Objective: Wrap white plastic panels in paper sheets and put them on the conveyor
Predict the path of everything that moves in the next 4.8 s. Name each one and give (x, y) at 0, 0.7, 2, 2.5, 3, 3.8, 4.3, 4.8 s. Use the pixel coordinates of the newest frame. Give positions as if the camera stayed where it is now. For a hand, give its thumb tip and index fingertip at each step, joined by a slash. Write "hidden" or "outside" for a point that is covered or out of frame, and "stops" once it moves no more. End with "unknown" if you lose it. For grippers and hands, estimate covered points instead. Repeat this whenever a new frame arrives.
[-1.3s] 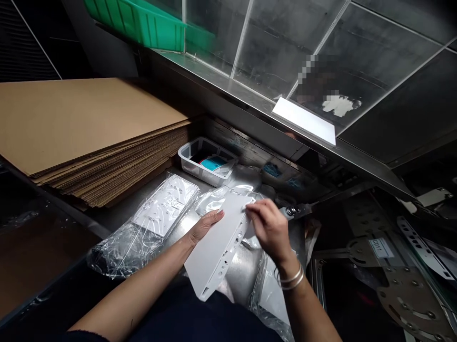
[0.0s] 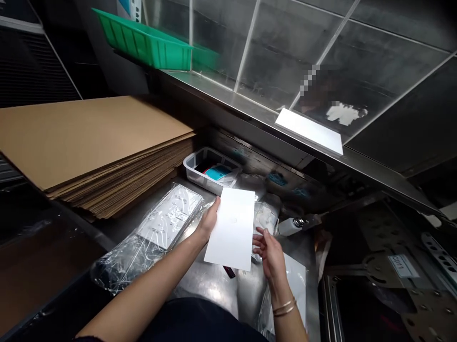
white plastic panel with port cutouts: hidden (238, 227) (247, 234) (241, 229) (270, 255) (269, 278) (263, 281) (248, 247)
right hand: (266, 228)/(259, 227) (262, 242)/(252, 242) (271, 247)/(255, 245) (271, 258)/(260, 257) (265, 251)/(256, 244) (272, 270)/(272, 270) (277, 268)/(273, 272) (268, 250)/(267, 252)

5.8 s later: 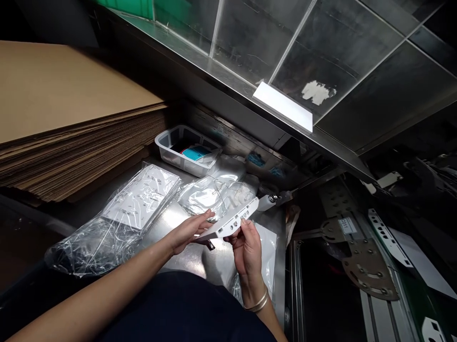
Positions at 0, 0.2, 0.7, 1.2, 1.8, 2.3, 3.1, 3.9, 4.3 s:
white plastic panel with port cutouts: (228, 221) (233, 219) (226, 222) (223, 222) (148, 223) (165, 224) (172, 213) (192, 200) hidden
clear plastic bag: hidden hidden hidden hidden (222, 199) (221, 202) (218, 206) (211, 202) (168, 225)
left hand: (212, 210)/(216, 215) (210, 212)/(215, 213) (207, 211)/(214, 212) (208, 212)/(213, 209) (144, 235)/(145, 222) (150, 233)/(157, 223) (164, 216)/(171, 211) (165, 191)/(192, 193) unknown
right hand: (244, 220)/(242, 228) (240, 224)/(238, 233) (234, 225)/(230, 234) (233, 226)/(227, 234) (200, 207)/(198, 206) (202, 202)/(203, 200) (198, 199)/(200, 204) (210, 188)/(207, 186) (173, 242)/(172, 229)

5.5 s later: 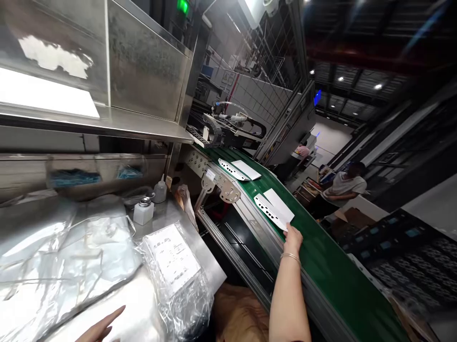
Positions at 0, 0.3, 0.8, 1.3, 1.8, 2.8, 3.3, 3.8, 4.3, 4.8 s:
white plastic panel with port cutouts: (271, 212) (246, 191) outside outside outside outside outside outside outside outside
right hand: (292, 220)/(293, 223) (268, 201)/(269, 196) (35, 288)/(21, 292) (72, 266)/(61, 271) (66, 317)/(68, 323) outside (55, 329)/outside (56, 315)/(48, 325) outside outside

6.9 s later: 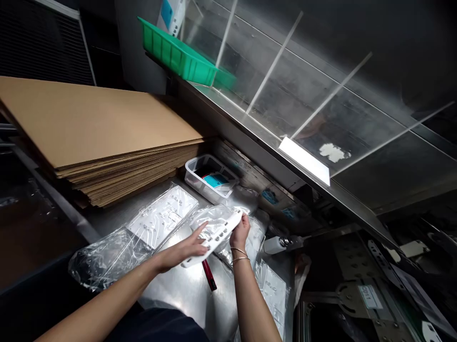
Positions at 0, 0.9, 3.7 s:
white plastic panel with port cutouts: (213, 237) (179, 195) hidden
clear plastic bag: (223, 228) (169, 215) hidden
left hand: (204, 245)/(206, 225) (178, 222)/(181, 197) (4, 211)/(9, 197)
right hand: (240, 214)/(237, 215) (169, 301)/(164, 290) unknown

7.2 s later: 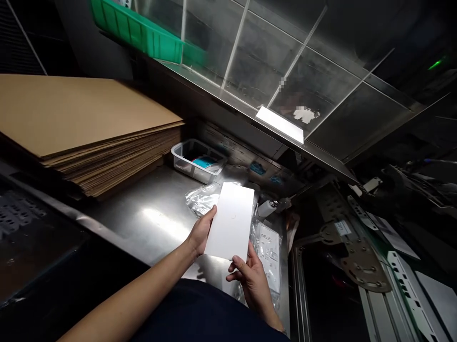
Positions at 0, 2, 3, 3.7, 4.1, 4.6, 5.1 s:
white plastic panel with port cutouts: (231, 221) (261, 222) (247, 216) (249, 215) (221, 208) (217, 198) (230, 199)
left hand: (218, 207)/(233, 214) (250, 230)/(261, 226) unknown
right hand: (236, 255)/(246, 234) (262, 235)/(264, 225) (263, 216)/(261, 214) (254, 218)/(251, 220) (256, 200)/(253, 201) (240, 202)/(238, 197) (271, 199)/(271, 196)

